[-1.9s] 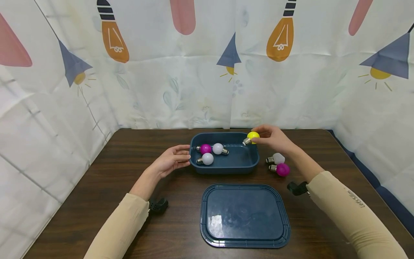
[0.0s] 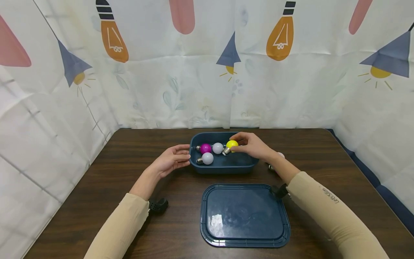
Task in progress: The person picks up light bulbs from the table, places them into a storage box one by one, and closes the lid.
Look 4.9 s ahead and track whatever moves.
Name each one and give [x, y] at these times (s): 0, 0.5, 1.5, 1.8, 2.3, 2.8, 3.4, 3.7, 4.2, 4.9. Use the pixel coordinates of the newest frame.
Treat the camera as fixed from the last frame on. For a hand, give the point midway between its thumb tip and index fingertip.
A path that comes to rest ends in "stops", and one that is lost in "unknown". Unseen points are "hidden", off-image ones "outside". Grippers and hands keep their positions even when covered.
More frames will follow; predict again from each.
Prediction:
yellow light bulb: [231, 147] [226, 149] [222, 153] [221, 153] [221, 154] [219, 158] stops
right hand: [225, 145] [219, 148] [214, 152] [214, 153] [213, 153] [214, 153] [218, 149] [223, 149] [231, 149] [245, 148]

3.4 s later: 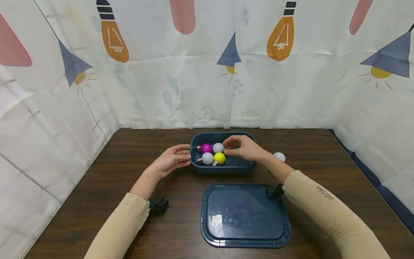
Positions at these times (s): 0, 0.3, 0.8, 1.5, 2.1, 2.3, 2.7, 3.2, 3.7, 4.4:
right hand: [219, 150] [223, 149] [231, 149] [245, 148] [261, 153] [264, 154] [272, 156] [279, 157] [279, 163] [277, 169]

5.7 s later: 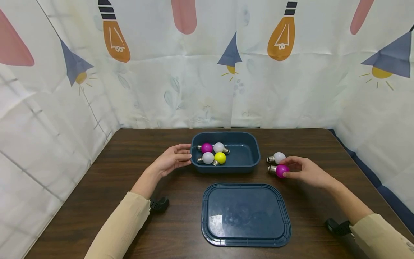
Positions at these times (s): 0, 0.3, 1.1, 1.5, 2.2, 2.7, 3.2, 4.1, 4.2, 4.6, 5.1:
magenta light bulb: [281, 170] [280, 170] [278, 164] [277, 161] [272, 156] [267, 152] [260, 149] [249, 148] [247, 148] [242, 150] [237, 153]
right hand: [277, 170] [277, 168] [275, 163] [274, 160] [269, 154] [264, 151] [256, 149] [244, 148] [242, 148] [236, 150] [231, 152]

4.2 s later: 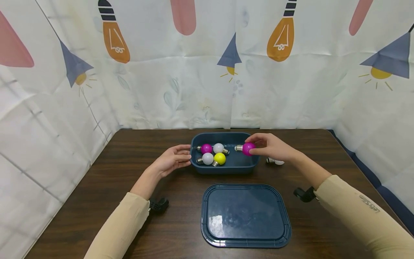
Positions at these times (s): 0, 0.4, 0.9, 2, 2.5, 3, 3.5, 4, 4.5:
magenta light bulb: [247, 149] [241, 151] [236, 154] [232, 158] [231, 159] [231, 162] stops
right hand: [242, 149] [236, 150] [230, 153] [226, 158] [225, 158] [225, 158] [227, 156] [232, 154] [239, 153]

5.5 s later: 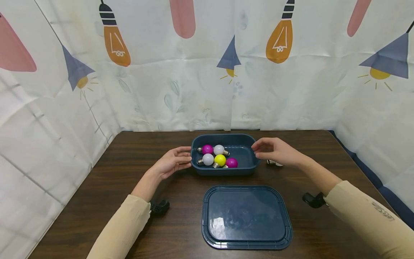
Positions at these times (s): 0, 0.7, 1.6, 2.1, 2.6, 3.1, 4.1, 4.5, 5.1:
right hand: [249, 153] [258, 153] [266, 154] [272, 152] [276, 150] [279, 149] [275, 153] [274, 155] [273, 157]

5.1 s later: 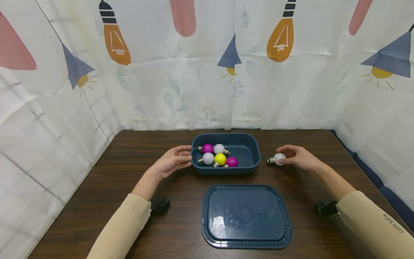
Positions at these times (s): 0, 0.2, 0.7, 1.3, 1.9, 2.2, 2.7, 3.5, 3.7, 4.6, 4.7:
white light bulb: [278, 159] [278, 160] [278, 160] [278, 157] [279, 153] [279, 152] [279, 149] [276, 144] [274, 144] [267, 141] [266, 140]
right hand: [273, 157] [273, 157] [273, 158] [273, 156] [274, 151] [274, 150] [274, 148] [271, 143] [270, 142] [262, 139] [261, 139]

